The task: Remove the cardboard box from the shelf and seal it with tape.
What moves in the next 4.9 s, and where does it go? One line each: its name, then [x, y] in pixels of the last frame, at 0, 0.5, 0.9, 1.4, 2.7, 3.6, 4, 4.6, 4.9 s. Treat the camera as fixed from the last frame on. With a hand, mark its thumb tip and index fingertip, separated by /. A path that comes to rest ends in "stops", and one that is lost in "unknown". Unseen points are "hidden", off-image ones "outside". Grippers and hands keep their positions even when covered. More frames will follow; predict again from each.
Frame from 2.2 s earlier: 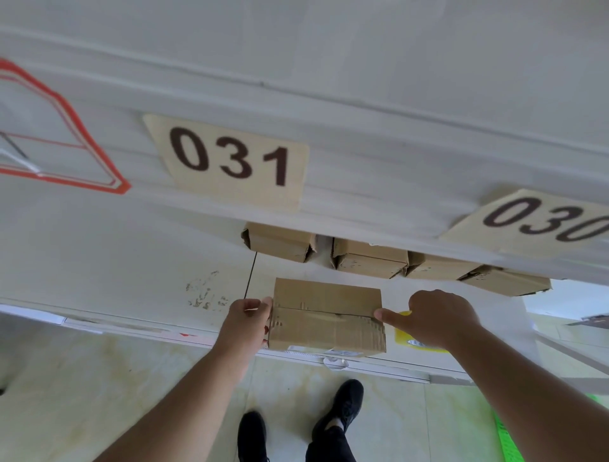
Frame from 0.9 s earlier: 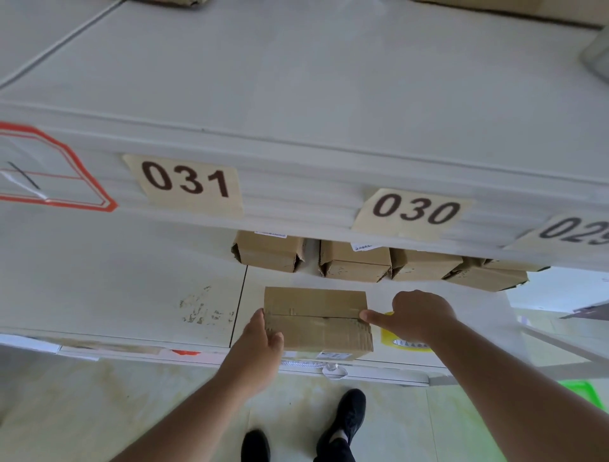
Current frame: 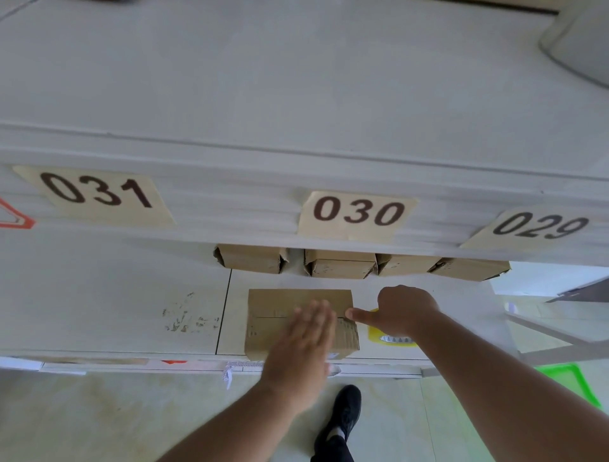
small cardboard box with shipping label: [301, 323] [301, 324] [340, 323] [268, 330] [273, 311] [327, 334] [307, 339] [310, 332] [310, 332]
yellow tape roll: [393, 331] [391, 332] [394, 315] [274, 302] [362, 328] [361, 307] [315, 316] [417, 337] [415, 345]
left hand: [331, 366]/[324, 310] [351, 349]/[341, 280] [334, 355]/[332, 266] [247, 332]/[244, 273] [305, 359]/[294, 306] [302, 349]/[308, 286] [275, 344]/[276, 295] [272, 346]/[270, 293] [273, 346]/[270, 293]
right hand: [349, 309]/[390, 320] [349, 309]/[390, 323] [374, 311]/[392, 313] [222, 293]/[273, 298] [319, 310]/[358, 316] [333, 291]/[363, 296] [274, 307]/[307, 305] [374, 323]/[414, 325] [367, 329]/[411, 333]

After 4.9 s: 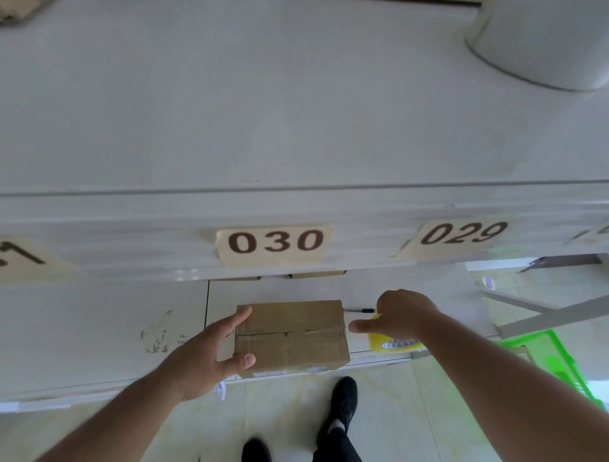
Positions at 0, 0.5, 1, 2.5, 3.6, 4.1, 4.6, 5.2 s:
small cardboard box with shipping label: [291, 337] [289, 337] [289, 338] [264, 340] [276, 340] [238, 335] [256, 348] [280, 347]
yellow tape roll: [395, 335] [389, 334] [395, 337] [367, 343] [326, 317] [243, 322] [259, 325] [264, 334]
left hand: [255, 356]/[247, 303] [347, 390]/[333, 336] [355, 358]/[354, 293] [247, 351]/[236, 289] [259, 356]/[261, 277] [211, 330]/[213, 319] [264, 291]/[271, 307] [275, 323]/[273, 300]
right hand: [348, 326]/[391, 324] [345, 326]/[382, 322] [346, 321]/[387, 324] [317, 323]/[366, 330] [319, 296]/[333, 308] [216, 290]/[233, 308] [287, 286]/[258, 329] [378, 314]/[375, 298]

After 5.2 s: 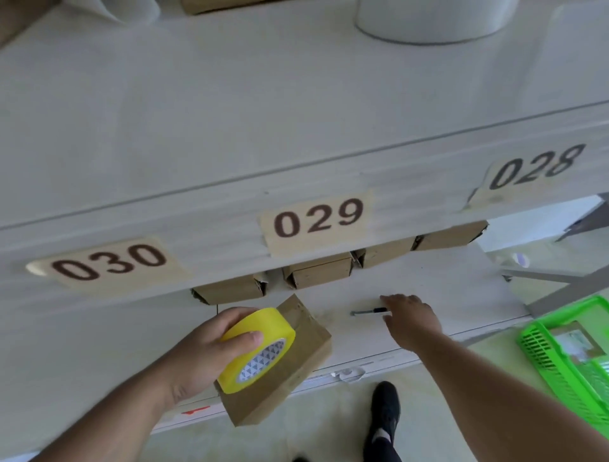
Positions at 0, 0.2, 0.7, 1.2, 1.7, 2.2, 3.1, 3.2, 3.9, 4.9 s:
small cardboard box with shipping label: [276, 362] [276, 361] [269, 368] [269, 368] [269, 368] [269, 364] [267, 363] [267, 359] [305, 338] [280, 371]
yellow tape roll: [255, 351] [257, 351] [255, 359] [254, 362] [252, 363] [253, 359] [210, 361] [190, 371] [141, 418] outside
slim black and silver pen: [375, 311] [374, 315] [313, 338] [318, 346] [368, 328] [381, 330] stops
left hand: [260, 339]/[265, 315] [263, 339]/[267, 306] [294, 321]/[282, 319] [286, 331]/[288, 334] [290, 327]/[285, 332] [294, 327]/[292, 331] [197, 317]/[208, 326] [170, 327]/[179, 335] [130, 352]/[149, 341] [168, 401]/[155, 403]
right hand: [389, 311]/[385, 295] [381, 314]/[384, 312] [316, 344]/[309, 344] [329, 349]/[326, 363] [375, 330]/[380, 348] [291, 304]/[300, 294] [252, 402]/[267, 356] [229, 421]/[260, 369] [367, 346]/[315, 318] [184, 438]/[219, 437]

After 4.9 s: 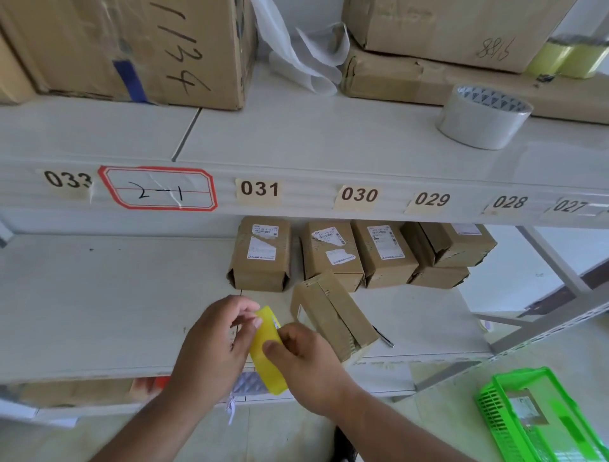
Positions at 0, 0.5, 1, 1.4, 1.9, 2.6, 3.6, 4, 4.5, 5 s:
small cardboard box with shipping label: [334, 319] [334, 319] [334, 319] [334, 319] [334, 319] [327, 318] [323, 315] [315, 324] [327, 305] [323, 297]
yellow tape roll: [268, 350] [279, 370] [279, 365] [275, 368] [266, 355] [202, 315] [194, 322] stops
left hand: [257, 318]/[257, 312] [254, 309]/[256, 295] [261, 318]/[264, 303] [264, 318]/[264, 319] [261, 322]/[244, 341] [225, 314]/[212, 334] [291, 323]/[281, 306] [292, 322]/[285, 307] [293, 336]/[293, 318] [298, 281]/[302, 287]
right hand: [268, 342]/[282, 353] [270, 340]/[265, 327] [270, 331]/[263, 323] [267, 337]/[260, 329] [261, 356]/[263, 315] [309, 320]/[346, 296] [292, 345]/[295, 326] [326, 304]/[347, 286] [325, 311]/[321, 291] [302, 322]/[301, 298]

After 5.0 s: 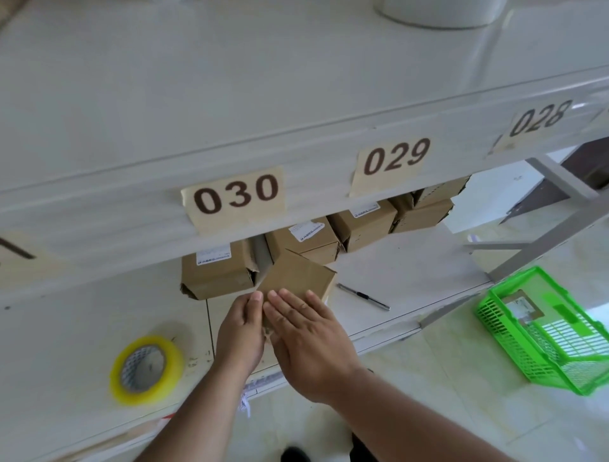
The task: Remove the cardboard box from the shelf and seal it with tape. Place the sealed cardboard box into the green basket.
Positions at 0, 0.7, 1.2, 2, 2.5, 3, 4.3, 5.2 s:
small cardboard box with shipping label: [293, 293] [291, 304] [278, 324] [279, 326] [283, 312] [287, 324] outside outside
left hand: [255, 286]/[265, 289] [251, 298]/[265, 308] [227, 347]/[239, 346] [243, 327]/[241, 328] [238, 309]/[266, 320] [244, 296]/[265, 314] outside outside
right hand: [275, 334]/[267, 302] [317, 255]/[300, 268] [264, 348]/[257, 340] [291, 279]/[312, 267] [260, 362]/[252, 328] [278, 268]/[297, 278] outside outside

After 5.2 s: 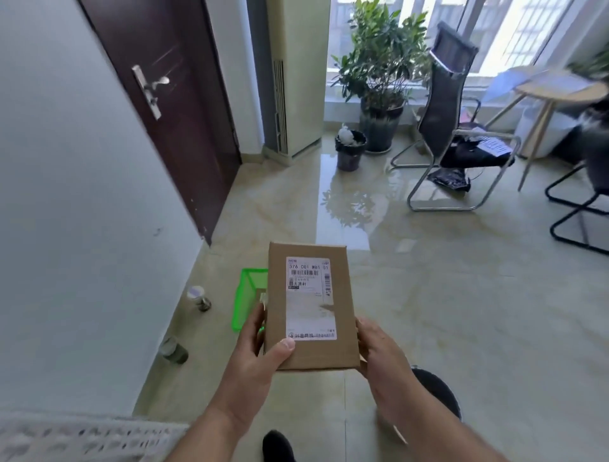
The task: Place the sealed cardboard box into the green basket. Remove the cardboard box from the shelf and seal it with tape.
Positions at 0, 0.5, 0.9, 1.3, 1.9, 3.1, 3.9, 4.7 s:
small cardboard box with shipping label: [311, 307] [320, 260] [306, 270] [302, 300] [299, 286] hidden hidden hidden
left hand: [298, 345]/[279, 302] [308, 268]/[298, 255] [297, 282]/[288, 272] [295, 307]/[295, 304] [284, 305]/[281, 302] outside outside outside
right hand: [355, 321]/[334, 321] [344, 268]/[333, 273] [321, 270]/[321, 273] [314, 304]/[311, 305] [308, 293]/[316, 296] outside outside outside

